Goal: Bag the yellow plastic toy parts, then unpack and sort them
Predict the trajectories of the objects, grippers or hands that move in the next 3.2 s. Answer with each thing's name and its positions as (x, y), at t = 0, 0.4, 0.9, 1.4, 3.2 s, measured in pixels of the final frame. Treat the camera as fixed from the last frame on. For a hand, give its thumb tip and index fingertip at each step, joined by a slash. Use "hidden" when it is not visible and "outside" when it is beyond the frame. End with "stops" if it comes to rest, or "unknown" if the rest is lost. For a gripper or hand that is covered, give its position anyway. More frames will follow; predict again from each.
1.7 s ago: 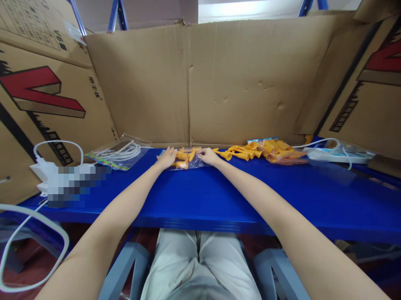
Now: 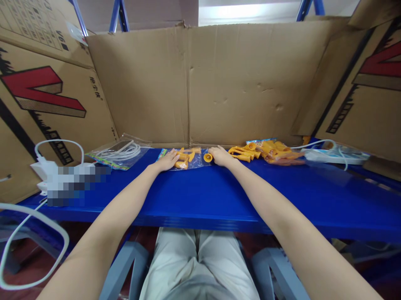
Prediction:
yellow plastic toy horn part: (209, 157) (200, 161) (194, 159) (188, 155) hidden
right hand: (214, 156)/(209, 155) (207, 158)/(204, 159) (201, 161)/(197, 160) (197, 158)/(194, 156) (230, 157)/(225, 156)

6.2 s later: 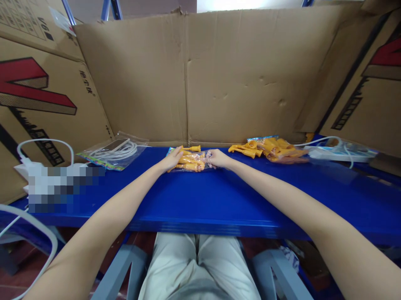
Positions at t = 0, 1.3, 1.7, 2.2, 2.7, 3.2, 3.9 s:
clear plastic bag with colorful header: (190, 160) (201, 169) (203, 171) (203, 171) (202, 174) stops
left hand: (183, 150)/(184, 147) (188, 154)/(184, 151) (195, 157)/(192, 157) (195, 154)/(192, 158) (192, 150)/(191, 150) (187, 158)/(189, 154) (182, 159)/(185, 160)
right hand: (201, 160)/(207, 160) (225, 147)/(225, 151) (221, 157)/(220, 155) (215, 151)/(216, 153) (218, 151)/(218, 152) (217, 157)/(216, 153) (220, 161)/(219, 161)

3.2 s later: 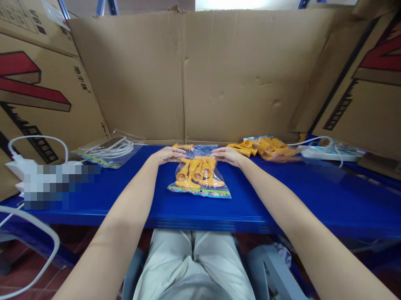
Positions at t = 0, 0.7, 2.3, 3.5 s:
clear plastic bag with colorful header: (199, 172) (198, 173) (260, 120) (275, 144)
left hand: (184, 157)/(186, 152) (179, 158)/(182, 158) (172, 144)/(175, 141) (180, 152)/(179, 145)
right hand: (214, 155)/(212, 152) (216, 159)/(215, 159) (271, 118)/(274, 118) (244, 137)/(242, 136)

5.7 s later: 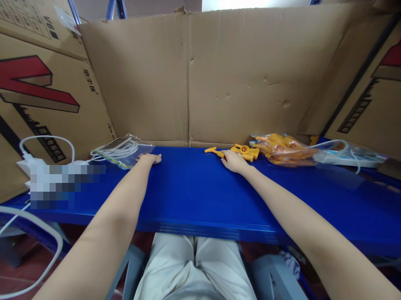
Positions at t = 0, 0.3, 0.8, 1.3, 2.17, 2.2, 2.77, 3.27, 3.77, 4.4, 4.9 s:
clear plastic bag with colorful header: (127, 152) (134, 154) (139, 154) (159, 154) (177, 156) (177, 156) (178, 156) (174, 157) (175, 156) (182, 155) (193, 156)
yellow plastic toy horn part: (216, 152) (216, 152) (216, 152) (216, 152) (217, 154) (217, 154) (210, 147) (208, 162) (209, 162) (206, 161) (197, 160)
left hand: (162, 154)/(150, 152) (168, 154)/(154, 153) (169, 155)/(160, 153) (168, 162)/(179, 156) (180, 160)/(177, 155) (180, 160)/(177, 155) (178, 163)/(178, 156) (180, 154)/(176, 150) (190, 163)/(188, 162) (202, 159)/(202, 162) unknown
right hand: (222, 158)/(220, 154) (222, 158)/(221, 153) (222, 159)/(221, 154) (222, 159)/(221, 154) (225, 159)/(223, 155) (225, 159)/(223, 156) (216, 152)/(215, 148) (218, 164)/(215, 162) (216, 165)/(215, 163) (205, 165)/(203, 163) (203, 163)/(203, 156)

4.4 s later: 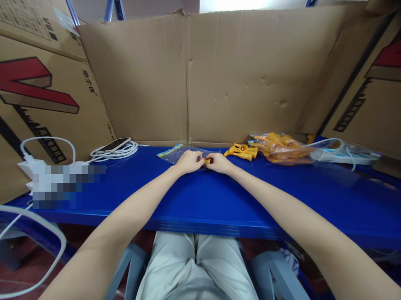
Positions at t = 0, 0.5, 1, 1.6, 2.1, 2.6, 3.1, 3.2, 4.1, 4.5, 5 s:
clear plastic bag with colorful header: (183, 155) (194, 156) (199, 158) (198, 159) (195, 160) (187, 157) (189, 158) (189, 159) (198, 163) (200, 163) (201, 163)
yellow plastic toy horn part: (206, 161) (197, 159) (197, 161) (191, 164) (190, 165) (179, 163) stops
yellow plastic toy horn part: hidden hidden hidden hidden hidden (245, 151) (228, 152) (225, 150) (200, 160) (197, 157) (197, 157)
right hand: (205, 164)/(203, 163) (203, 163)/(203, 155) (203, 164)/(204, 161) (203, 168)/(197, 162) (203, 167)/(197, 163) (240, 153)/(245, 151) (231, 155)/(233, 157) (228, 152)/(230, 154) (204, 163)/(201, 158) (202, 162)/(200, 156) (225, 159)/(221, 156)

